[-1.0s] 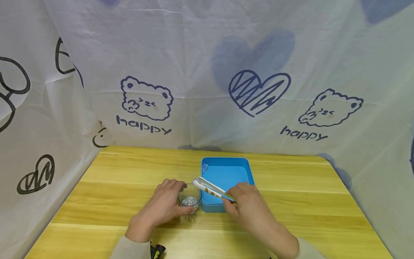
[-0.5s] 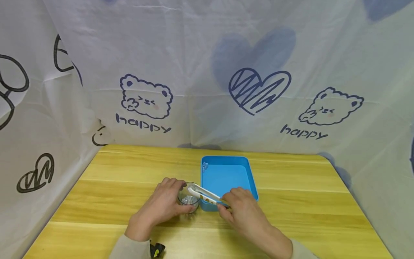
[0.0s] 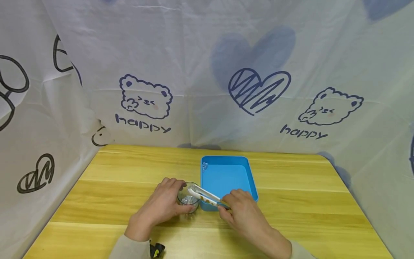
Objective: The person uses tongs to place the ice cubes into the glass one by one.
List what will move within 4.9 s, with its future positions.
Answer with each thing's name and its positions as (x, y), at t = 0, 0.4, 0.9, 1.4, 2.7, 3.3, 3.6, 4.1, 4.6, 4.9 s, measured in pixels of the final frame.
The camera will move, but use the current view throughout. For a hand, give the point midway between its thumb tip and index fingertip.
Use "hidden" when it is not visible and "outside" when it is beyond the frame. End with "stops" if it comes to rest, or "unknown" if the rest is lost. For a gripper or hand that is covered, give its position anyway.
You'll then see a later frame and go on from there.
white tongs with blue handle: (210, 198) (210, 198) (210, 197) (210, 198) (220, 171) (223, 171) (220, 171) (222, 173) (227, 178) (228, 180)
clear ice cube: (205, 165) (205, 165) (205, 165) (205, 165) (205, 165) (205, 165) (205, 165) (210, 166) (213, 169) (213, 171)
right hand: (219, 203) (219, 203) (219, 203) (220, 204) (224, 176) (226, 176) (222, 177) (225, 178) (230, 183) (231, 186)

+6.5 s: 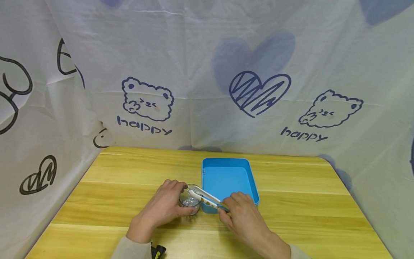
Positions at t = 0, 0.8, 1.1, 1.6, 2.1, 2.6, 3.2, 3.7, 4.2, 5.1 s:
white tongs with blue handle: (210, 199) (210, 199) (210, 199) (213, 197) (228, 175) (221, 180) (221, 177) (219, 174) (224, 177) (217, 193)
clear ice cube: hidden hidden hidden hidden hidden hidden hidden (206, 168) (211, 167) (199, 182)
right hand: (219, 206) (220, 205) (220, 205) (221, 201) (231, 180) (225, 184) (225, 181) (223, 179) (228, 181) (225, 198)

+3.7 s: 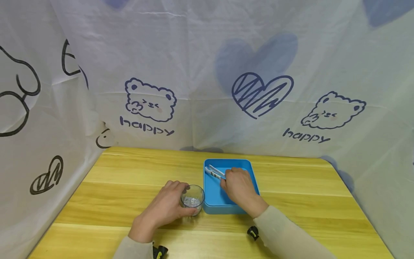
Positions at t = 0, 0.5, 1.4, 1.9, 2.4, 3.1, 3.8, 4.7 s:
white tongs with blue handle: (221, 175) (226, 177) (219, 193) (213, 200) (213, 201) (213, 202) (264, 171) (266, 189)
clear ice cube: (208, 168) (213, 168) (201, 183) (195, 189) (195, 190) hidden hidden hidden
right hand: (225, 180) (230, 182) (227, 199) (222, 206) (222, 206) (222, 207) (265, 179) (265, 196)

